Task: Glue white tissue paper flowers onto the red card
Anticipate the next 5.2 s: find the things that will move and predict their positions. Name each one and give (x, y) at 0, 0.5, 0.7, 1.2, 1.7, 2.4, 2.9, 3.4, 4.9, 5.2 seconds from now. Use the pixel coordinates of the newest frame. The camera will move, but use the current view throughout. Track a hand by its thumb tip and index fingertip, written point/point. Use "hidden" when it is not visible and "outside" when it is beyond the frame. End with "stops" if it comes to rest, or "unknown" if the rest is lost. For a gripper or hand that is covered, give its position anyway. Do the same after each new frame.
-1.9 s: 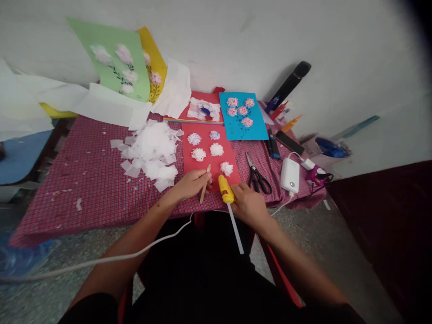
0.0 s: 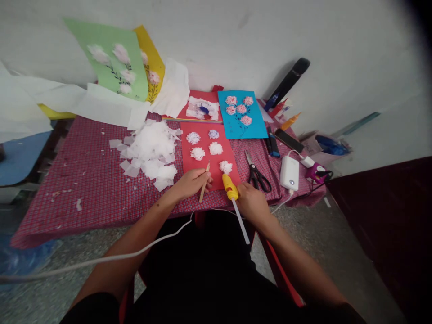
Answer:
yellow hot glue gun: (230, 187) (230, 187) (231, 188) (247, 186) (258, 155) stops
wooden craft stick: (205, 183) (205, 183) (204, 183) (204, 182) (204, 183) (210, 181) (223, 189) (223, 188) (229, 188) (235, 191)
small white tissue paper piece: hidden hidden hidden hidden hidden hidden hidden hidden (206, 183) (211, 190)
left hand: (213, 173)/(210, 182) (213, 173)/(210, 182) (213, 173)/(210, 182) (212, 173)/(210, 182) (211, 173)/(209, 182) (215, 173)/(214, 182) (201, 193)/(203, 192) (174, 163)/(172, 164) (207, 187)/(210, 181) (211, 193)/(215, 190)
right hand: (234, 194)/(237, 194) (234, 195)/(237, 193) (234, 196)/(236, 194) (239, 193)/(246, 187) (262, 155)/(256, 158) (255, 157)/(254, 160) (222, 195)/(216, 184) (223, 192)/(218, 184) (238, 191)/(231, 188) (244, 190)/(238, 188)

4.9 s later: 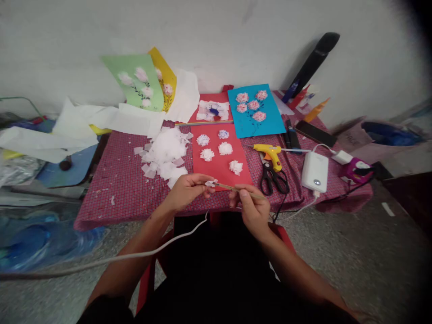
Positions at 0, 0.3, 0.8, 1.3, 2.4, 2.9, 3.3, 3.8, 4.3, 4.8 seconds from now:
wooden craft stick: (233, 188) (241, 192) (246, 197) (243, 193) (231, 186) (231, 183) (232, 180) (233, 176) (239, 161) (237, 163)
small white tissue paper piece: (211, 184) (217, 191) hidden hidden hidden hidden hidden hidden (232, 167) (232, 167)
left hand: (211, 187)/(215, 182) (217, 193)/(222, 191) (228, 188)/(231, 190) (230, 182)/(232, 185) (230, 177)/(231, 181) (230, 173)/(231, 178) (229, 172)/(230, 176) (226, 173)/(228, 171) stops
right hand: (242, 191)/(235, 188) (250, 190)/(245, 188) (246, 200)/(242, 195) (237, 193)/(239, 194) (231, 195)/(226, 188) (232, 190)/(225, 182) (232, 187)/(224, 179) (233, 182)/(227, 176) (239, 161)/(235, 164) (239, 162)/(235, 164)

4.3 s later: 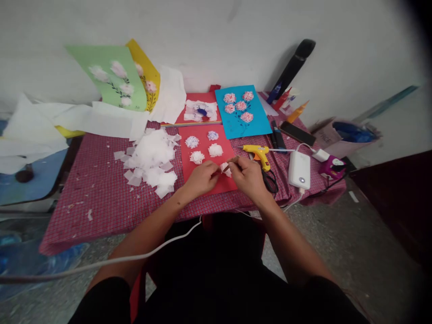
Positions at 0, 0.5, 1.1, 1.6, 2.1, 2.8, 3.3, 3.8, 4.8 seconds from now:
wooden craft stick: (230, 164) (229, 166) (228, 167) (229, 167) (229, 165) (234, 163) (227, 178) (221, 193) (222, 189)
left hand: (217, 175)/(220, 174) (219, 175)/(221, 175) (218, 176)/(222, 173) (220, 176)/(221, 176) (217, 178)/(222, 176) (219, 176)/(224, 175) (206, 173)/(212, 172) (162, 183)/(165, 181) (159, 185)/(164, 185)

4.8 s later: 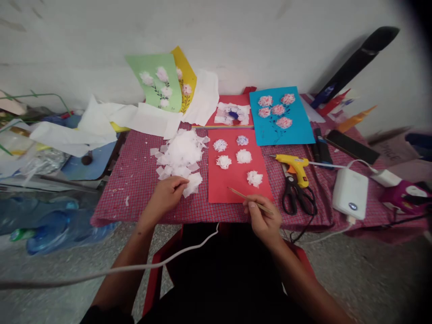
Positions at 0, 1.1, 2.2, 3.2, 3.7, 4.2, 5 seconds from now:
wooden craft stick: (248, 200) (250, 201) (255, 205) (275, 209) (281, 209) (304, 162) (301, 161)
small white tissue paper piece: hidden (184, 190) (227, 193) (239, 209) (246, 211) hidden hidden
left hand: (185, 184)/(190, 185) (184, 192)/(182, 194) (226, 189)/(226, 188) (247, 205)/(248, 206) (251, 207)/(254, 207) (270, 172)/(268, 174) (275, 171)/(273, 174)
right hand: (250, 204)/(246, 200) (250, 205)/(246, 201) (259, 212)/(255, 206) (278, 210)/(275, 204) (278, 208)/(277, 205) (299, 164)/(295, 163) (298, 157)/(296, 167)

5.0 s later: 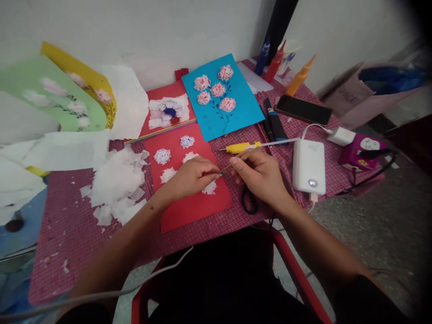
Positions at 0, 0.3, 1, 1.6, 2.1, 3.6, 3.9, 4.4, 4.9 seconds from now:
wooden craft stick: (238, 161) (228, 185) (184, 225) (188, 219) (186, 215) (184, 187) (196, 186) (185, 183) (183, 184)
left hand: (220, 176)/(221, 178) (208, 190)/(209, 191) (191, 199)/(194, 198) (197, 195)/(196, 198) (198, 194)/(197, 198) (184, 192)/(189, 188) (186, 195)/(191, 192) stops
right hand: (232, 158)/(235, 168) (218, 186)/(218, 190) (188, 226)/(176, 221) (190, 219)/(180, 214) (187, 215)/(181, 210) (181, 192)/(183, 197) (188, 188)/(192, 190) (180, 187)/(188, 194) (177, 187)/(186, 195)

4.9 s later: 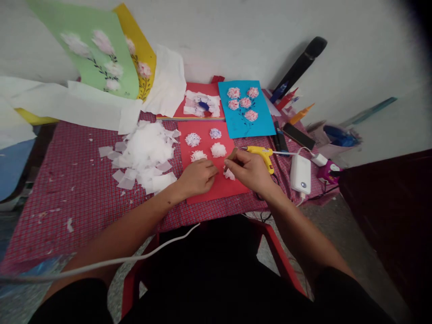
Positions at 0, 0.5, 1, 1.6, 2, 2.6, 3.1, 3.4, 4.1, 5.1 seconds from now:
wooden craft stick: (231, 159) (227, 161) (227, 162) (227, 163) (227, 163) (228, 162) (241, 159) (268, 177) (260, 185) (259, 186)
left hand: (213, 176)/(216, 176) (218, 183)/(220, 181) (217, 182)/(219, 180) (216, 180)/(221, 176) (217, 180)/(220, 177) (218, 179)/(222, 176) (218, 178)/(221, 176) (215, 177)/(219, 176) (214, 175)/(221, 173) (221, 177)/(228, 171)
right hand: (225, 161)/(229, 169) (223, 163)/(225, 170) (225, 163)/(228, 171) (225, 163)/(228, 171) (224, 163)/(229, 172) (225, 162)/(229, 171) (237, 160)/(238, 167) (262, 176)/(259, 173) (254, 185)/(252, 182) (254, 187)/(254, 180)

